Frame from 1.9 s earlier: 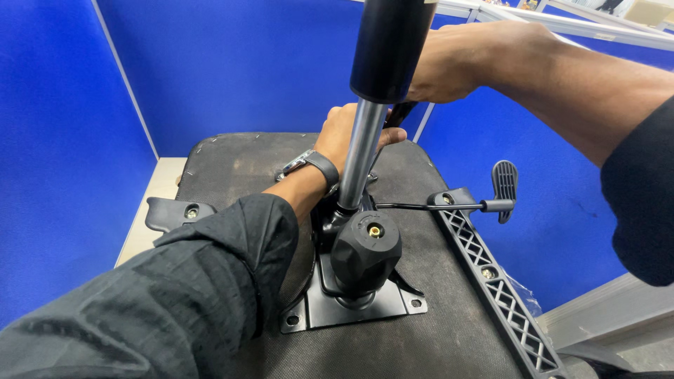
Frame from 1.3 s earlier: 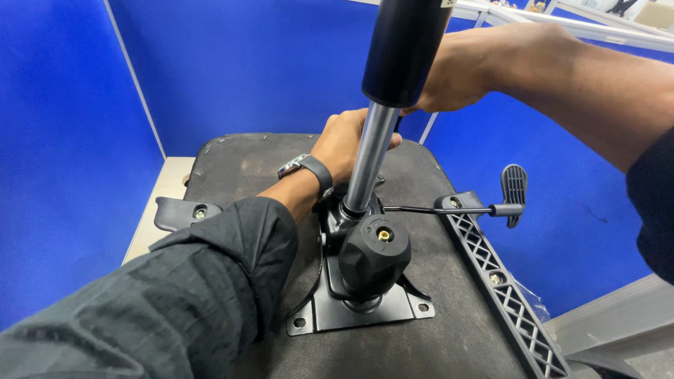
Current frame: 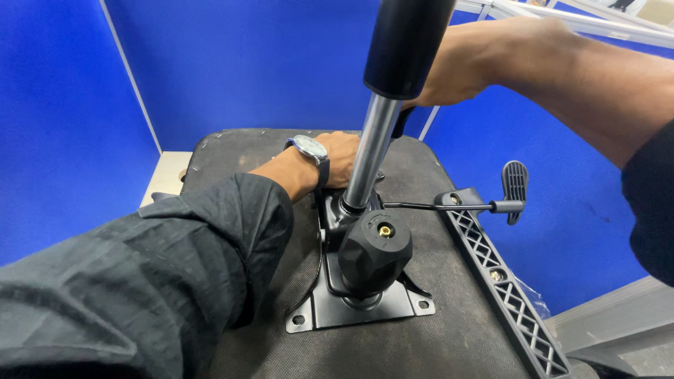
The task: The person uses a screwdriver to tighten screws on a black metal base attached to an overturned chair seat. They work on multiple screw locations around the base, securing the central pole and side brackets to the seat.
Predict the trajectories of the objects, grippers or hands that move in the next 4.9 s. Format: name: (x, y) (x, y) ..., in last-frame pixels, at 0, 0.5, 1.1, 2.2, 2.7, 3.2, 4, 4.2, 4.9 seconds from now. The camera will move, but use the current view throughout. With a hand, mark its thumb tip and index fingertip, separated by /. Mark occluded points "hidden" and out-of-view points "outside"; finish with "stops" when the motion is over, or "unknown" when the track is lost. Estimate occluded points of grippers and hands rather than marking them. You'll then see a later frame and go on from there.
right hand: (399, 100)/(412, 100) (396, 107)/(419, 104) (401, 105)/(418, 106) (420, 108)/(424, 108) (425, 117)/(425, 103) (397, 117)/(399, 107) (414, 116)/(416, 104) (412, 113)/(413, 102) (395, 90)/(417, 93)

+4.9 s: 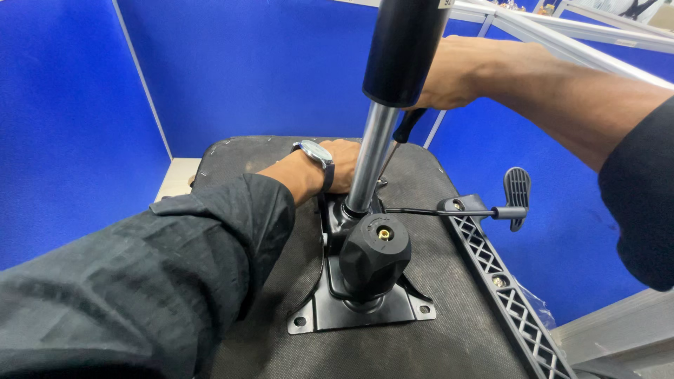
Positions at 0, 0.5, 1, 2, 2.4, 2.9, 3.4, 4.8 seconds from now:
black-handled screwdriver: (403, 132) (422, 130) (417, 137) (453, 229) (431, 216) (412, 233) (424, 283) (152, 339)
left hand: (374, 183)/(362, 175) (376, 185)/(363, 178) (378, 185)/(359, 181) (372, 185)/(362, 178) (370, 186)/(360, 185) (345, 194)/(339, 209) (344, 238)/(329, 208) (102, 325)/(99, 327)
right hand: (399, 97)/(421, 100) (431, 99)/(454, 120) (445, 140)/(434, 162) (466, 262)/(452, 246) (437, 239)/(431, 226) (414, 253)/(410, 242) (419, 292)/(413, 280) (127, 368)/(146, 337)

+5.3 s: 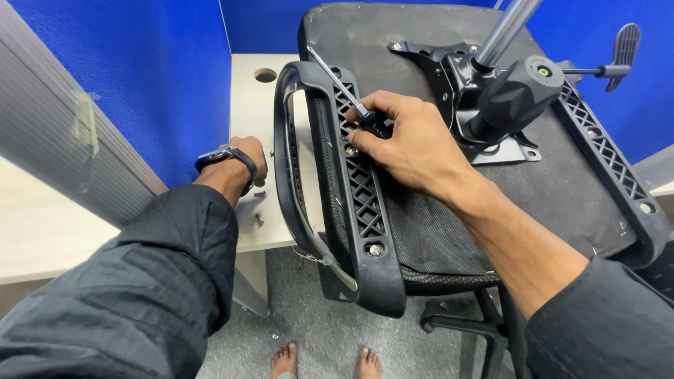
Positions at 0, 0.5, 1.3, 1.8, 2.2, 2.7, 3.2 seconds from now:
black-handled screwdriver: (365, 115) (375, 110) (375, 103) (376, 99) (381, 100) (387, 103) (389, 104)
left hand: (257, 179)/(252, 167) (272, 199)/(267, 177) (270, 148)/(274, 135) (257, 152)/(260, 149) (263, 155)/(252, 141) (272, 158)/(266, 147) (258, 148)/(252, 131)
right hand: (355, 137)/(354, 118) (361, 129)/(360, 112) (362, 119)/(360, 102) (361, 114)/(359, 101) (370, 116)/(367, 103) (374, 118)/(372, 105) (378, 121)/(376, 107)

